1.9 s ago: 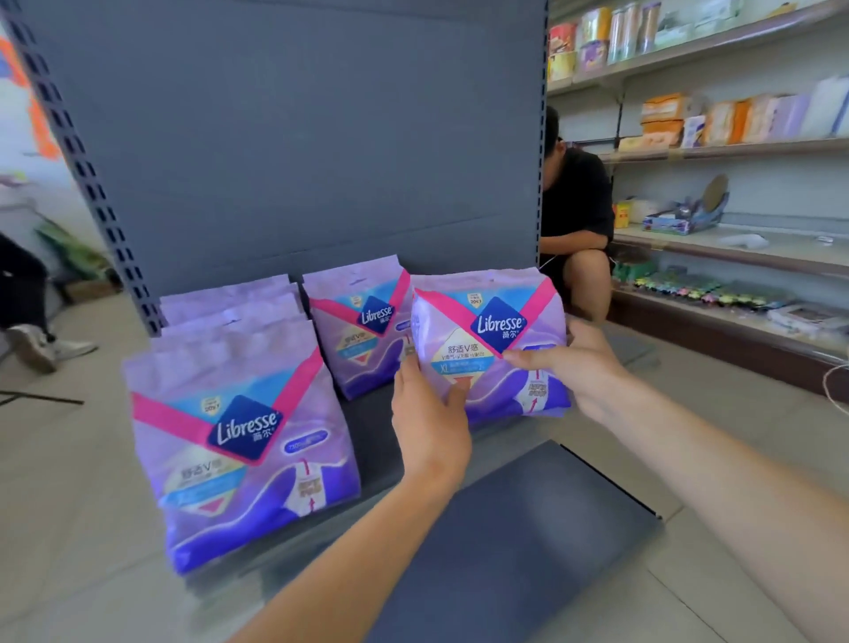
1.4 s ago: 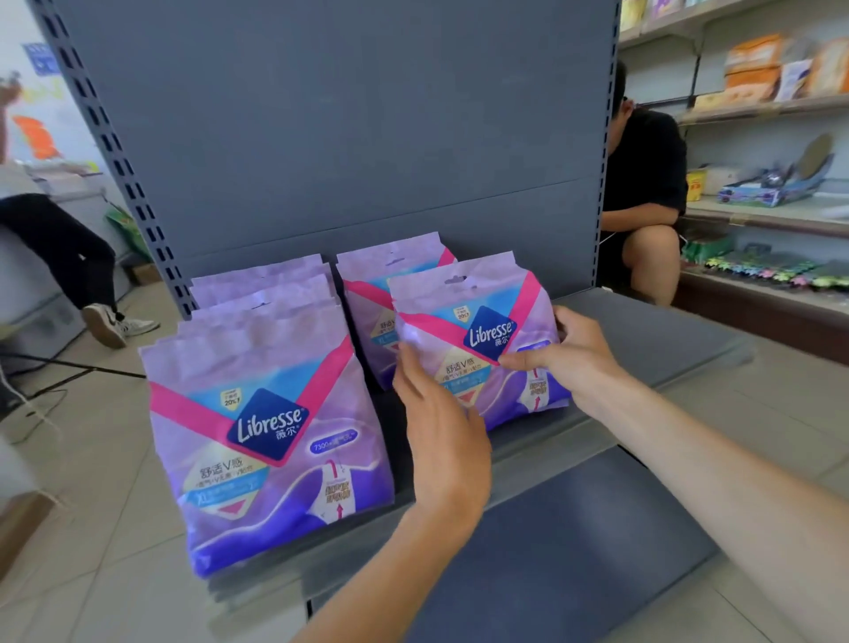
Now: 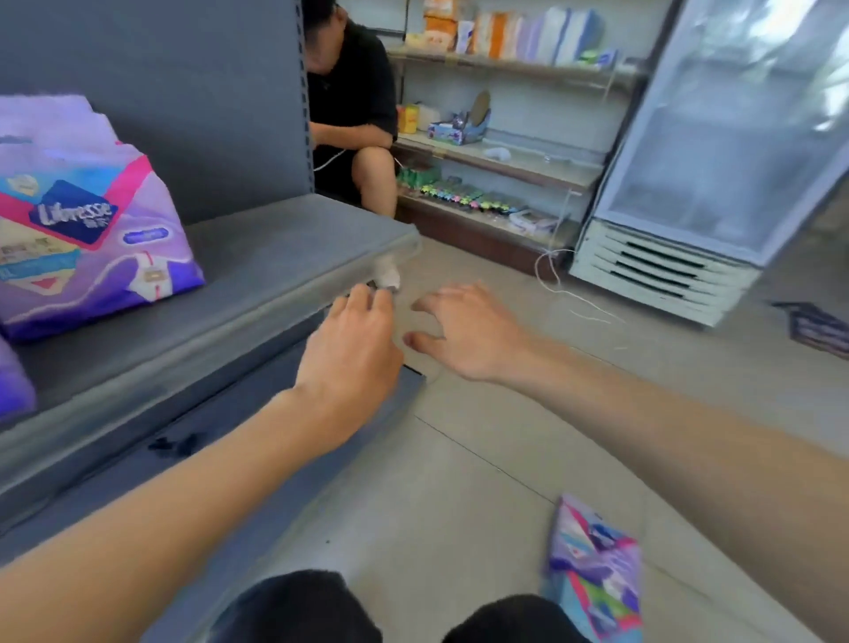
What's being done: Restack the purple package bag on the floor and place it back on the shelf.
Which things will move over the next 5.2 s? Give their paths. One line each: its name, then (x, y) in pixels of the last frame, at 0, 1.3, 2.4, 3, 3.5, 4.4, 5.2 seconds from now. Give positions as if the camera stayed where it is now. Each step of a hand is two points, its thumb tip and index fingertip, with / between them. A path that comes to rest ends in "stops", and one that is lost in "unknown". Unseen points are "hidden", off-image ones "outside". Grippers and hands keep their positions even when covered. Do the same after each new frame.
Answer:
purple Libresse bag: (597, 541) (603, 544) (543, 272) (174, 208) (86, 247) (97, 253) (97, 253)
left hand: (386, 333)/(384, 298) (564, 519)/(556, 521) (503, 301)/(499, 273) (164, 277)/(126, 223) (87, 321)/(17, 253) (123, 323)/(92, 252) (388, 271)/(384, 257)
right hand: (401, 332)/(411, 303) (643, 549)/(650, 567) (551, 306)/(592, 287) (224, 245)/(254, 217) (139, 258)/(171, 233) (143, 268)/(197, 228) (421, 280)/(436, 277)

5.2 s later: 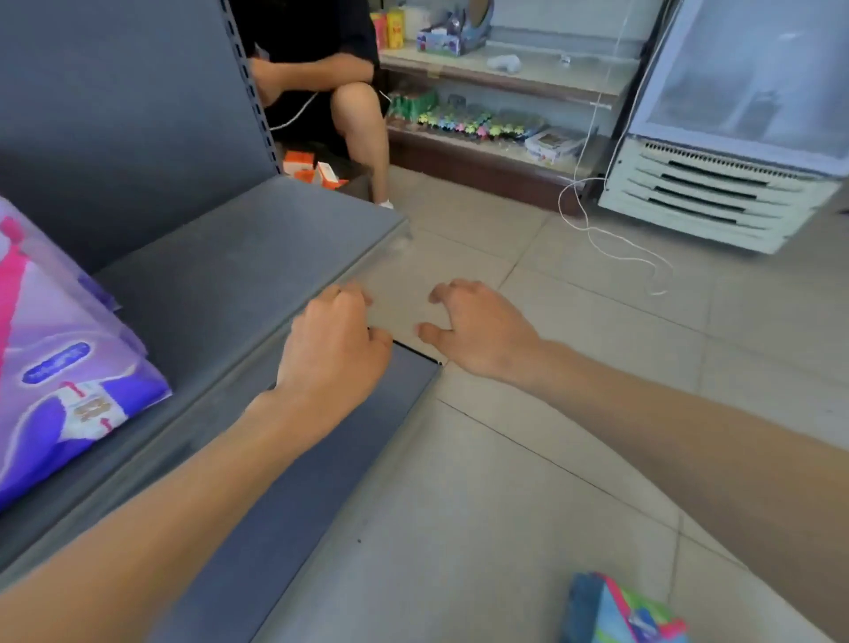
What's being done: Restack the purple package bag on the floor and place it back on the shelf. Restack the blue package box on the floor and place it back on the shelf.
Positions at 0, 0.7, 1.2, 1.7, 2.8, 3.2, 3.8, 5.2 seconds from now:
pair of blue Libresse boxes: (626, 614) (626, 614) (626, 614) (626, 614) (588, 391) (285, 129) (159, 195) (139, 198)
left hand: (368, 324)/(364, 297) (600, 417)/(585, 393) (669, 525)/(646, 503) (664, 581)/(618, 557) (557, 391)/(541, 385) (270, 155)/(214, 132) (165, 226)/(107, 212) (441, 229)/(433, 188)
right hand: (415, 318)/(435, 301) (718, 440)/(733, 443) (794, 584)/(806, 603) (737, 635)/outside (601, 385)/(611, 366) (292, 129)/(310, 102) (176, 220)/(185, 174) (462, 239)/(448, 210)

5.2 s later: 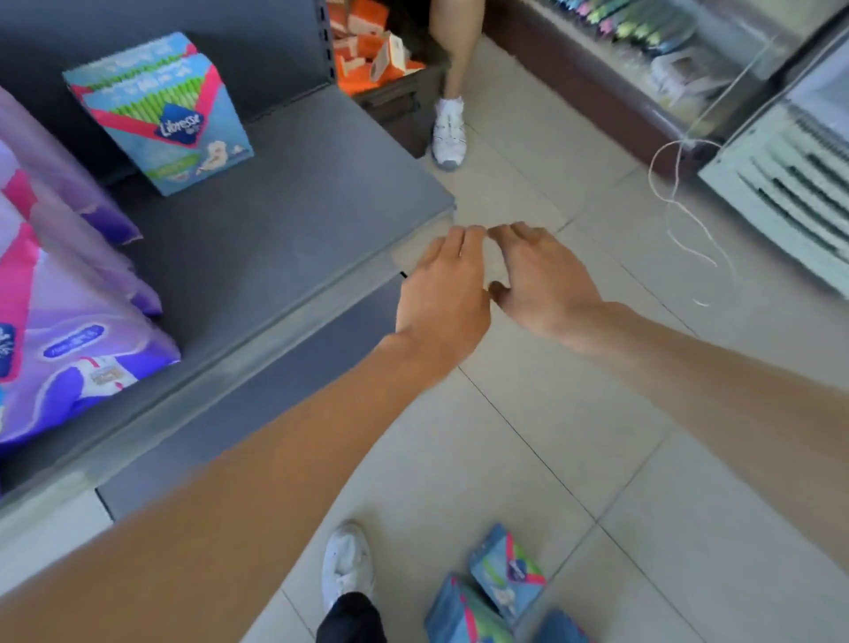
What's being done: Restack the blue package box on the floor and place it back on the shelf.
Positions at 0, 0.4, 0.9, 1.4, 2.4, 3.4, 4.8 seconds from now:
pair of blue Libresse boxes: (508, 570) (508, 570) (508, 570) (509, 576) (494, 242) (222, 170) (187, 154)
left hand: (472, 276)/(481, 220) (609, 450)/(621, 406) (521, 538)/(511, 531) (519, 562)/(498, 545) (480, 251)/(442, 206) (212, 258)/(190, 220) (429, 313)/(416, 281)
right hand: (494, 280)/(493, 234) (691, 472)/(690, 427) (585, 581)/(584, 583) (519, 578)/(520, 581) (498, 280)/(509, 218) (223, 198)/(227, 127) (460, 291)/(474, 261)

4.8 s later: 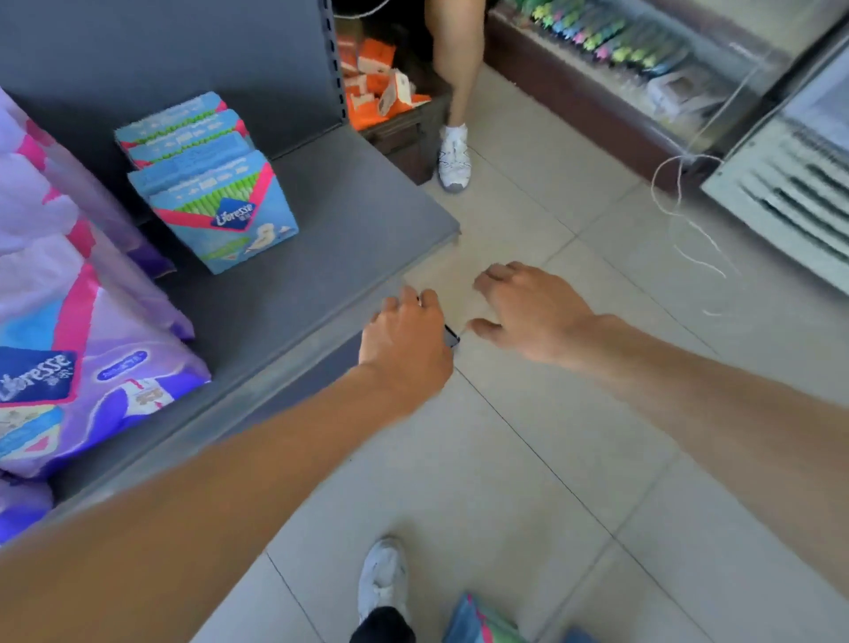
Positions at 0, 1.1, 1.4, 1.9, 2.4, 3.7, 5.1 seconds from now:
pair of blue Libresse boxes: (480, 623) outside outside (549, 550) (464, 316) (245, 237) hidden
left hand: (437, 332)/(424, 303) outside outside (551, 556)/(516, 526) (458, 330)/(416, 318) (251, 318)/(240, 278) (492, 626)/(492, 640)
right hand: (465, 311)/(477, 283) outside outside (548, 579)/(564, 560) (456, 361)/(478, 294) (250, 279)/(284, 218) outside

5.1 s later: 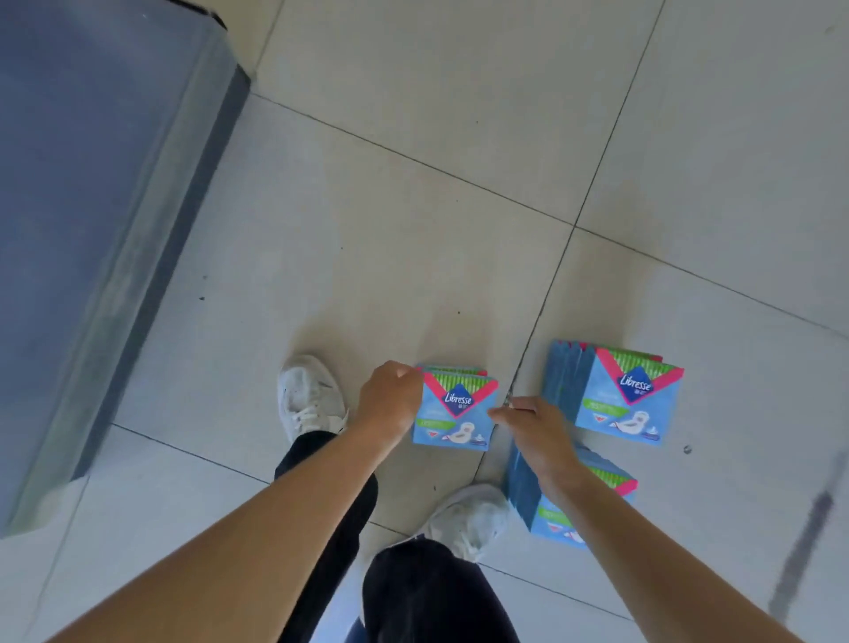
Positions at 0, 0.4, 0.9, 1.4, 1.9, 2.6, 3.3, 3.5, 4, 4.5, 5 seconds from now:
pair of blue Libresse boxes: (454, 408) (454, 405) (447, 315) hidden hidden hidden hidden hidden hidden hidden hidden
left hand: (420, 381)/(418, 395) (444, 404)/(420, 393) (420, 324)/(399, 295) unknown
right hand: (491, 416)/(505, 415) (459, 401)/(475, 397) (444, 349)/(463, 312) unknown

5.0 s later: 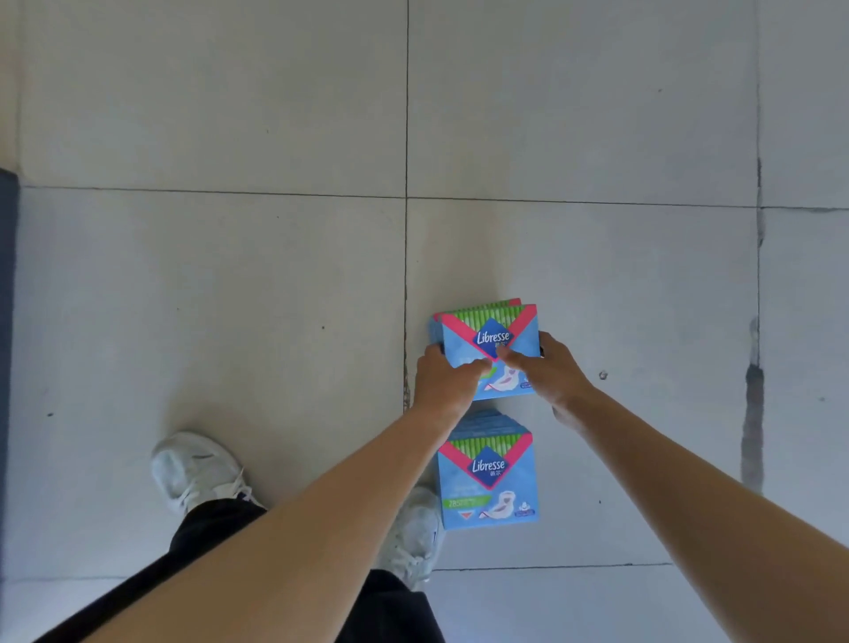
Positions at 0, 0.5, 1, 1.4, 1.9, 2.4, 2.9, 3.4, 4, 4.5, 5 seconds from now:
pair of blue Libresse boxes: (488, 349) outside hidden hidden hidden hidden hidden hidden hidden hidden hidden
left hand: (494, 362)/(468, 356) outside/(79, 24) unknown
right hand: (496, 351)/(504, 343) (163, 18)/outside unknown

